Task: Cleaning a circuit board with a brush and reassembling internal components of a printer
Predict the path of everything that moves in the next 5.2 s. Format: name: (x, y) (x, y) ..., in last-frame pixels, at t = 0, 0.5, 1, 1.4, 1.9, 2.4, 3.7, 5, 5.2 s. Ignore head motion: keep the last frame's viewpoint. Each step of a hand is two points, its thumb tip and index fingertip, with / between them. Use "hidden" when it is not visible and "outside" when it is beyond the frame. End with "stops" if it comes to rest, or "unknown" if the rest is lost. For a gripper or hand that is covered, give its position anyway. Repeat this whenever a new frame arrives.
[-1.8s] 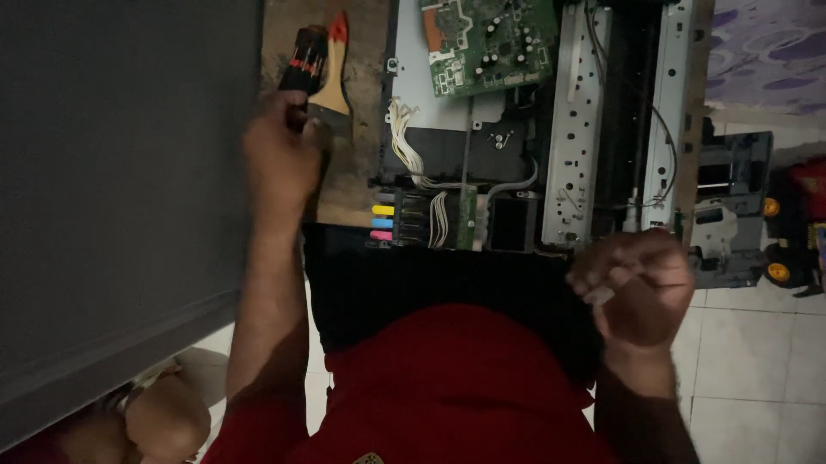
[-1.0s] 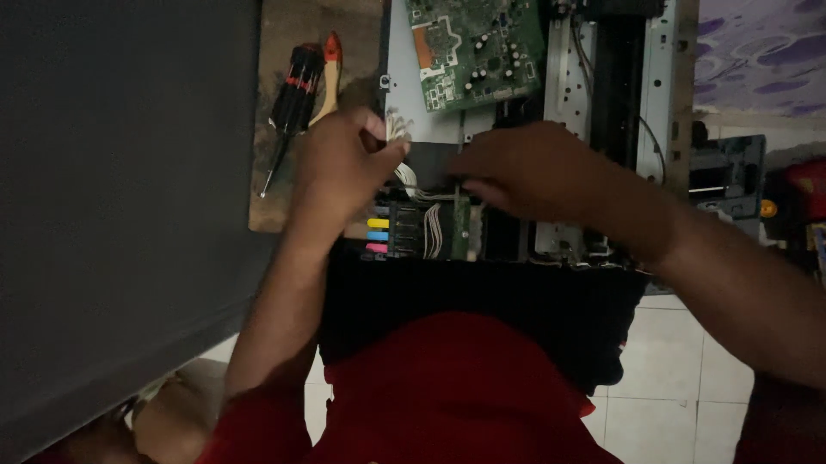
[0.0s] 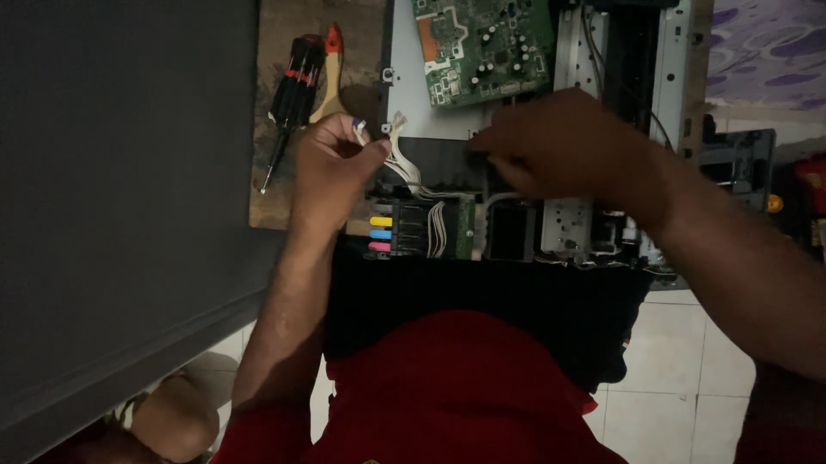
white wire bundle with connector: (386, 153) (388, 154) (388, 151) (388, 153) (392, 151) (403, 174) (417, 172) (414, 172) (402, 168)
left hand: (386, 142)/(373, 144) (385, 156)/(386, 140) (387, 147)/(387, 141) (382, 152)/(373, 121) (395, 166)/(388, 118) (418, 190)/(417, 173) (429, 190)/(427, 159) (434, 182)/(441, 169) (423, 180)/(430, 165)
right hand: (494, 160)/(486, 157) (470, 155)/(466, 147) (407, 162)/(408, 160) (414, 158)/(420, 162) (427, 174)/(419, 164) (447, 189)/(421, 173) (622, 249)/(617, 219) (608, 256)/(603, 226) (601, 258)/(601, 228)

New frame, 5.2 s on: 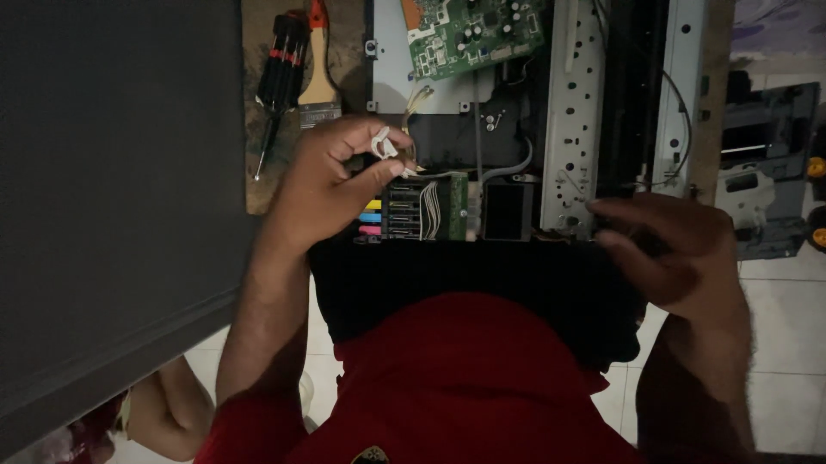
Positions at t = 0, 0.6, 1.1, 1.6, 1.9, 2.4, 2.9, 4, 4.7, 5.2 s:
white wire bundle with connector: (387, 148) (388, 156) (405, 164) (411, 161) (384, 157) (367, 159) (381, 167) (389, 171) (416, 180) (407, 177)
left hand: (402, 161)/(409, 144) (385, 164)/(404, 152) (405, 172)/(423, 164) (406, 172)/(422, 160) (389, 159)/(401, 151) (377, 166)/(386, 160) (383, 175)/(400, 166) (386, 176)/(405, 169) (401, 187)/(419, 167) (386, 189)/(418, 161)
right hand: (601, 236)/(600, 203) (596, 236)/(595, 208) (600, 238)/(598, 208) (600, 238)/(597, 208) (603, 238)/(603, 208) (566, 243)/(560, 214) (553, 243)/(547, 217) (559, 243)/(553, 215) (557, 240)/(551, 212) (559, 236)/(551, 209)

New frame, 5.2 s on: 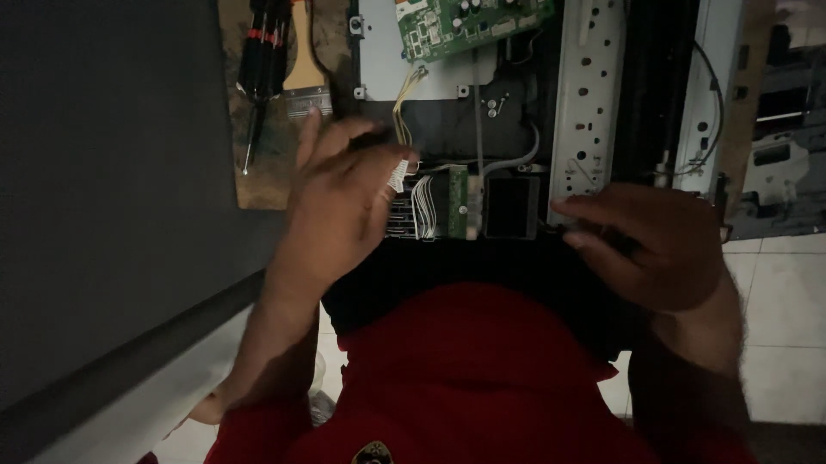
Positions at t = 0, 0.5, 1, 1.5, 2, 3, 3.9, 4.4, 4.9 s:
white wire bundle with connector: (401, 174) (402, 194) (399, 192) (360, 142) (360, 142) (360, 142) (386, 97) (408, 106) (417, 107)
left hand: (378, 188)/(411, 158) (387, 201)/(408, 168) (385, 195)/(401, 167) (336, 166)/(320, 135) (381, 224)/(361, 165) (387, 255)/(361, 152) (416, 267)/(361, 157) (429, 249)/(384, 202) (387, 193)/(404, 149)
right hand: (568, 236)/(560, 206) (559, 236)/(550, 204) (558, 236)/(548, 204) (548, 237)/(539, 197) (492, 213)/(488, 170) (484, 240)/(486, 119) (473, 260)/(466, 155) (577, 234)/(553, 147) (602, 211)/(607, 192)

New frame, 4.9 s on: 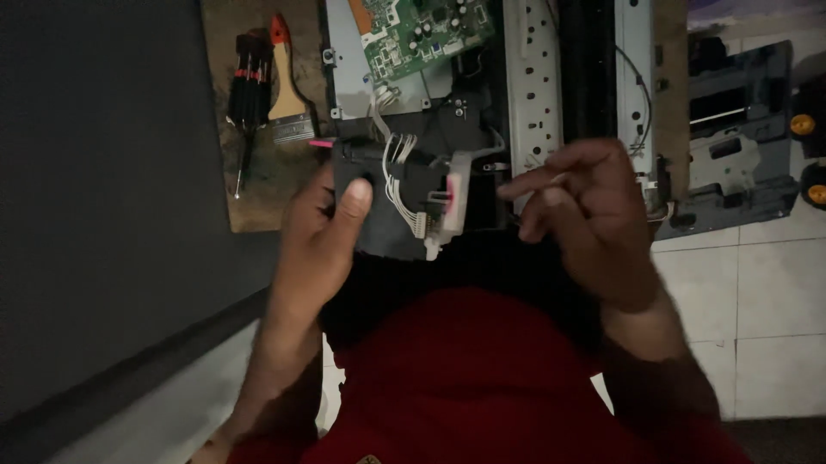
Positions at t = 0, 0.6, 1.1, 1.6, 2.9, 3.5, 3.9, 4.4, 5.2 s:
left hand: (359, 188)/(374, 154) (354, 183)/(372, 144) (352, 189)/(368, 142) (360, 177)/(380, 168) (359, 174)/(375, 154) stops
right hand: (549, 188)/(551, 171) (514, 217)/(496, 176) (577, 170)/(540, 158) (588, 166)/(558, 154) (450, 236)/(456, 231) (450, 243)/(454, 229) (443, 244)/(449, 228) (445, 250)/(453, 231) (445, 253)/(450, 232)

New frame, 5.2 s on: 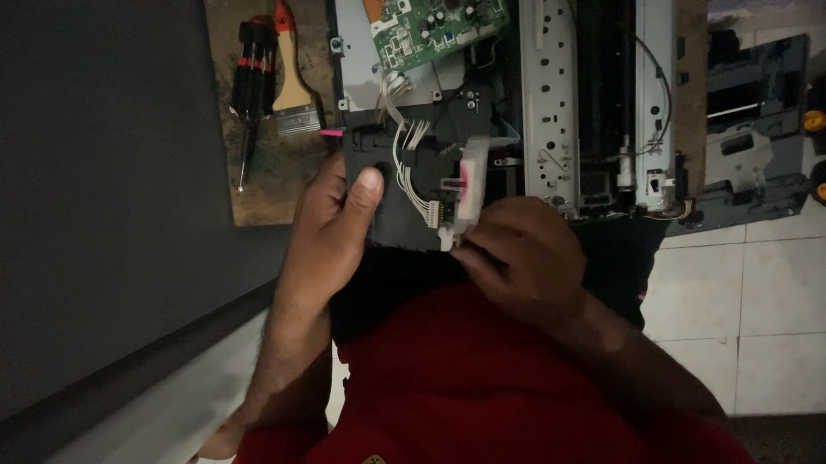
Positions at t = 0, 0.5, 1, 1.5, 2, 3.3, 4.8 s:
white wire bundle with connector: (390, 98) (391, 97) (390, 97) (389, 98) (389, 98) (389, 97) (371, 105)
left hand: (374, 165)/(394, 140) (373, 169)/(392, 144) (373, 168)/(385, 131) (368, 166)/(379, 128) (367, 164)/(382, 134) (369, 160)/(392, 150) (378, 204)/(374, 166)
right hand: (455, 251)/(462, 229) (453, 252)/(455, 234) (457, 241)/(459, 224) (462, 234)/(472, 214) (469, 234)/(480, 212) (464, 232)/(461, 217) (463, 247)/(450, 124)

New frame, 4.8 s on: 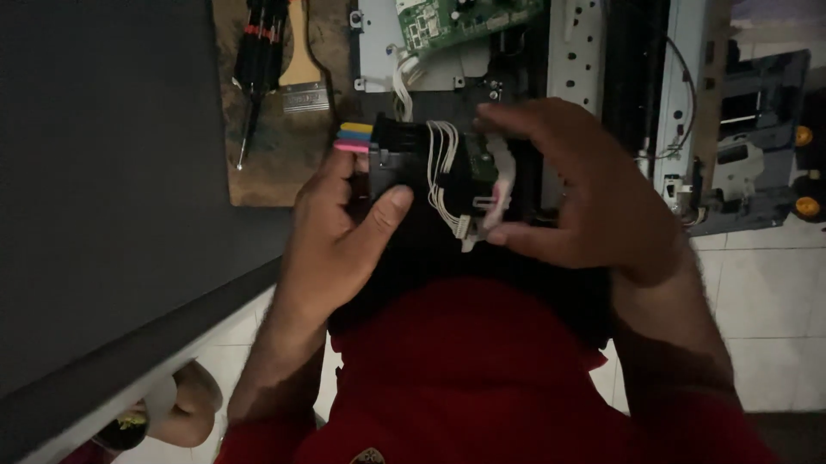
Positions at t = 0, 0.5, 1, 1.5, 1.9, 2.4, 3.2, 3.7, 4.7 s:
black ink tank unit with coloured caps: (429, 178) (467, 166) (525, 151) (527, 148) (525, 147) (471, 185) (419, 191) (417, 198) (413, 198)
white wire bundle with connector: (403, 85) (429, 51) (471, 36) (474, 53) (481, 52) (433, 65) (393, 84) (402, 87) (360, 110)
left hand: (403, 191)/(398, 151) (415, 216)/(383, 120) (488, 258)/(465, 204) (493, 232)/(460, 211) (490, 251)/(470, 205) (397, 255)/(389, 208) (376, 228)/(372, 224) (377, 231)/(381, 229) (374, 210)/(371, 236)
right hand: (487, 242)/(486, 112) (493, 227)/(488, 78) (569, 216)/outside (558, 226)/outside (559, 225)/outside (495, 250)/(551, 48) (453, 247)/(471, 97) (451, 245)/(443, 130) (454, 237)/(415, 133)

